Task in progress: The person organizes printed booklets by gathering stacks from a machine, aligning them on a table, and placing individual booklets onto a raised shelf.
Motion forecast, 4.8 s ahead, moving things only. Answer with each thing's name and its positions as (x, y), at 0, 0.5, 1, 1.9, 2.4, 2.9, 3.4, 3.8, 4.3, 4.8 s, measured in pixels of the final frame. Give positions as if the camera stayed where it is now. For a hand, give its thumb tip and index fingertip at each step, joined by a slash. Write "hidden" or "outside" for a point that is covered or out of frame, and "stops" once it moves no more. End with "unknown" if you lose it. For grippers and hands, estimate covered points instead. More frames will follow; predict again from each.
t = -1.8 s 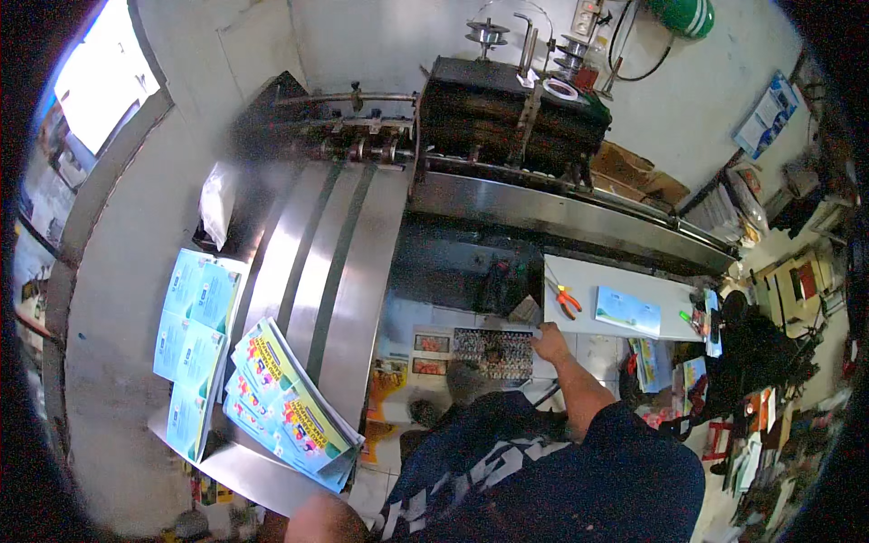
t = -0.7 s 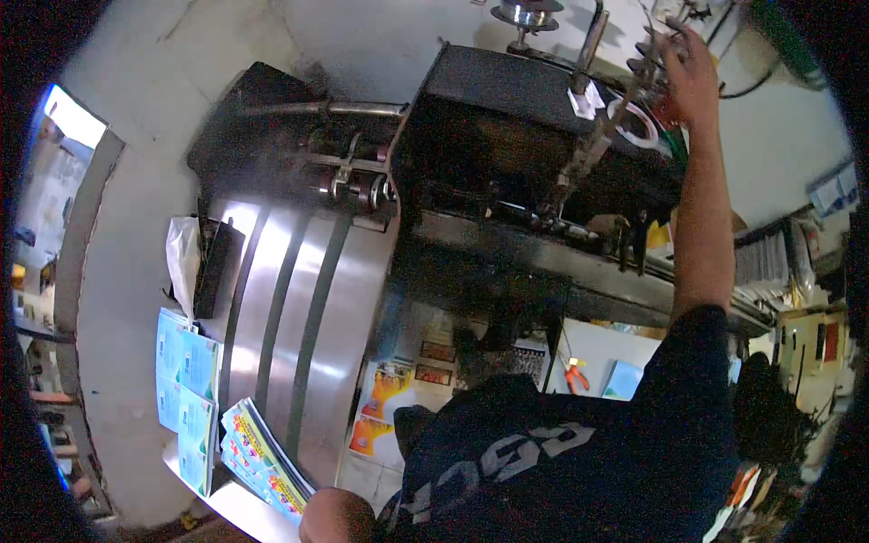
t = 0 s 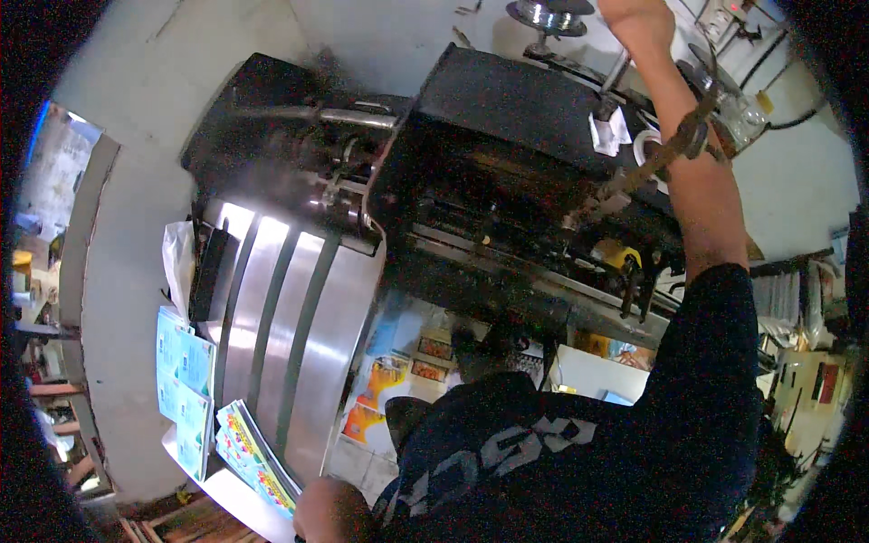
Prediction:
small stack of blue and yellow booklets: (255, 455) (255, 455) (255, 455) (264, 459) (257, 455) (230, 451) (228, 436) (241, 417) (209, 411) (216, 415)
single light blue booklet: (191, 432) (191, 432) (191, 432) (191, 432) (193, 404) (286, 468) (266, 498) hidden hidden hidden

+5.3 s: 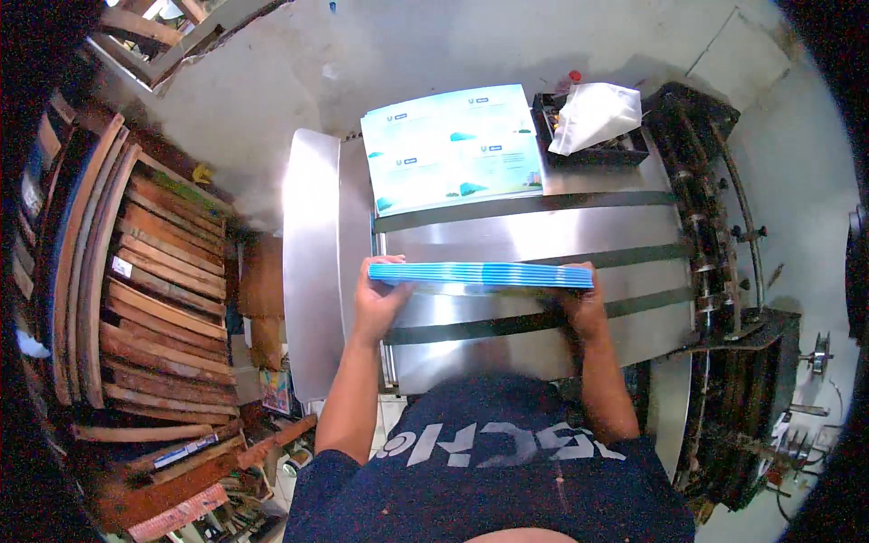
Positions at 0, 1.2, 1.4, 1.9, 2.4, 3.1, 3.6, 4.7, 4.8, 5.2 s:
small stack of blue and yellow booklets: (479, 276) (512, 263) (506, 264) (498, 277) (507, 284) (496, 306) (485, 398) hidden hidden hidden
thick stack of light blue booklets: (451, 147) (451, 147) (451, 147) (447, 140) (460, 138) (455, 150) (488, 333) (453, 242) (463, 241) (465, 240)
left hand: (415, 283)/(395, 263) (557, 352)/(562, 303) (552, 358)/(565, 318) (421, 148)/(416, 96) (433, 142)/(435, 130) (426, 177)/(414, 132) (450, 361)/(466, 309) (440, 250)/(383, 230) (455, 261)/(390, 227) (448, 285)/(414, 205)
right hand: (550, 286)/(559, 270) (613, 299)/(593, 275) (577, 288)/(590, 274) (572, 300)/(595, 286) (569, 308)/(592, 293) (579, 328)/(588, 306) (548, 386)/(540, 368) (455, 378)/(466, 315) (464, 376)/(470, 313) (482, 357)/(476, 306)

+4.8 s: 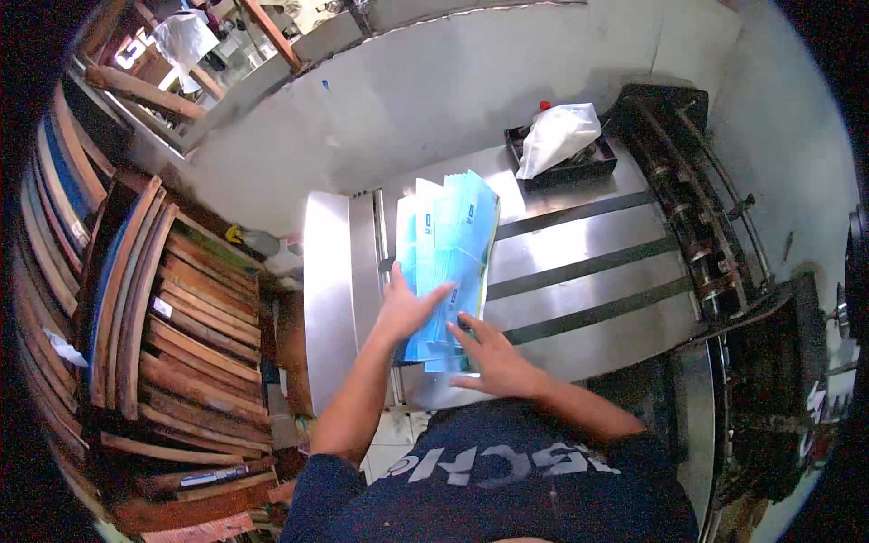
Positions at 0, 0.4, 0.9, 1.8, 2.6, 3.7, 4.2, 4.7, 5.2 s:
thick stack of light blue booklets: (448, 269) (448, 267) (479, 376) (477, 371) (478, 369) (480, 367) (488, 278) (469, 301) (480, 366)
left hand: (440, 284)/(389, 265) (434, 303)/(399, 241) (452, 415)/(467, 345) (344, 382)/(374, 340) (450, 366)/(449, 336) (466, 376)/(463, 335) (448, 295)/(448, 288) (456, 309)/(446, 300) (454, 399)/(462, 348)
right hand: (457, 383)/(454, 324) (472, 364)/(461, 320) (548, 403)/(545, 353) (579, 341)/(555, 324) (550, 357)/(557, 309) (503, 393)/(499, 381) (524, 316)/(523, 295) (476, 336)/(503, 310) (548, 389)/(551, 318)

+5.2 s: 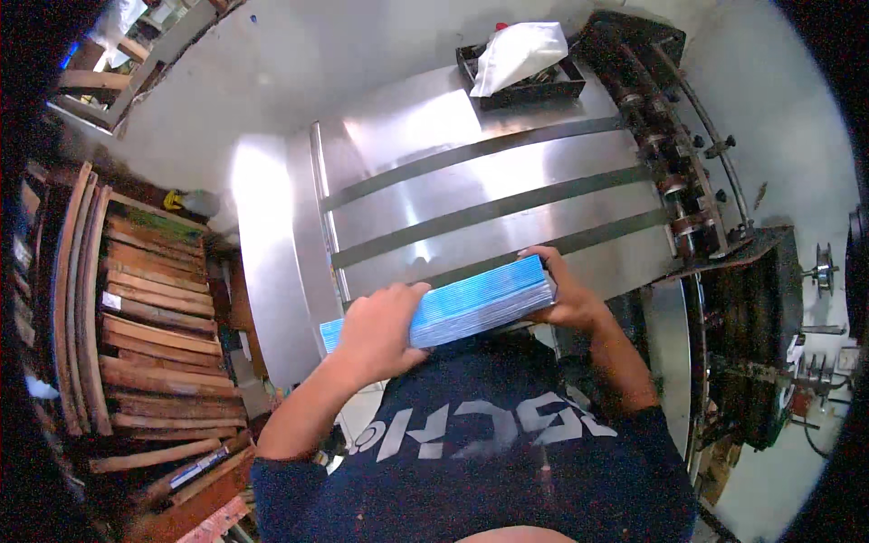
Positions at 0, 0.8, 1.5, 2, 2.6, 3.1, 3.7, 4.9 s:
thick stack of light blue booklets: (445, 307) (442, 309) (401, 96) (378, 98) stops
left hand: (421, 349)/(424, 290) (379, 346)/(346, 319) (352, 104)/(348, 118) (264, 131)/(267, 134) (316, 424)/(308, 420) (298, 450)/(291, 444) (324, 493)/(323, 488) (276, 452)/(271, 443)
right hand: (524, 330)/(521, 250) (533, 303)/(535, 262) (455, 77)/(474, 80) (492, 97)/(502, 73) (393, 336)/(368, 292) (390, 413)/(365, 382) (387, 279)/(389, 242) (398, 284)/(448, 258)

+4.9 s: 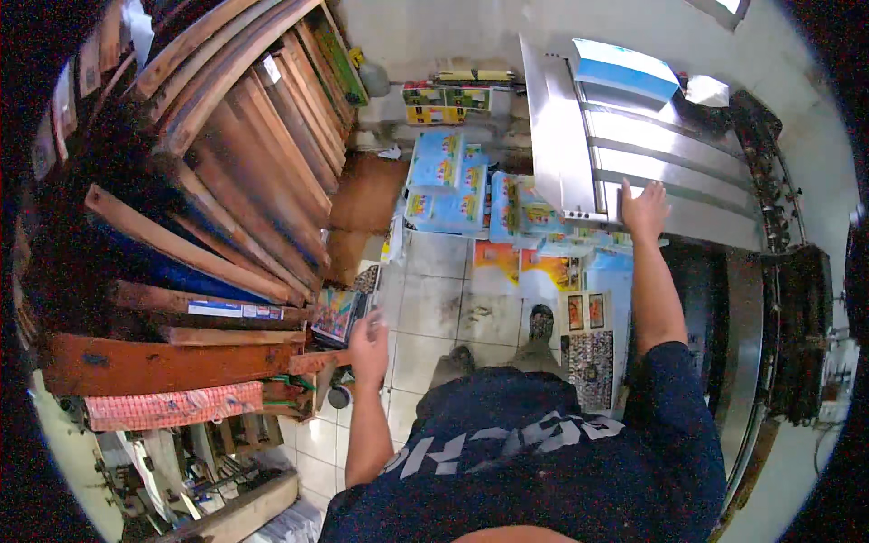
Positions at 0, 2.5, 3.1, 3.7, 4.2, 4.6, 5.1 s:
thick stack of blue and yellow booklets: (540, 210) (540, 210) (540, 210) (558, 174) stops
left hand: (383, 326)/(379, 316) (630, 308)/(660, 245) (529, 222)/(524, 231) (547, 180)/(542, 188) stops
right hand: (625, 182)/(658, 182) (575, 403)/(584, 406) (507, 397)/(508, 403) (499, 381)/(496, 390) stops

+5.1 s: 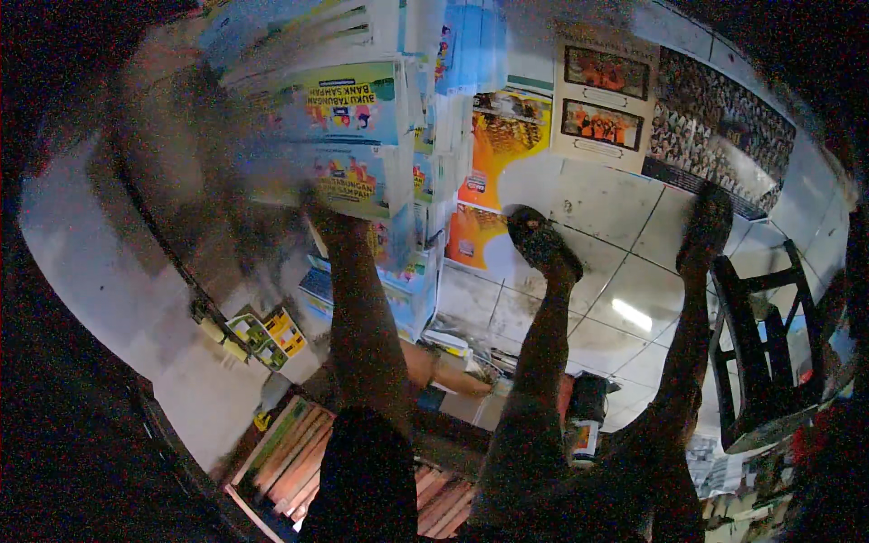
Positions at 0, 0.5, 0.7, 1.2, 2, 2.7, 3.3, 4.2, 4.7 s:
thick stack of blue and yellow booklets: (312, 176) (321, 183) (319, 183) (311, 245) hidden hidden hidden hidden hidden
left hand: (308, 197)/(329, 182) (310, 200)/(329, 183) (311, 201)/(329, 184) (332, 297)/(351, 276) outside/(468, 509) unknown
right hand: (653, 401)/(665, 387) (660, 399)/(670, 385) (662, 396)/(672, 384) (662, 385)/(669, 373) (711, 410)/(715, 393) unknown

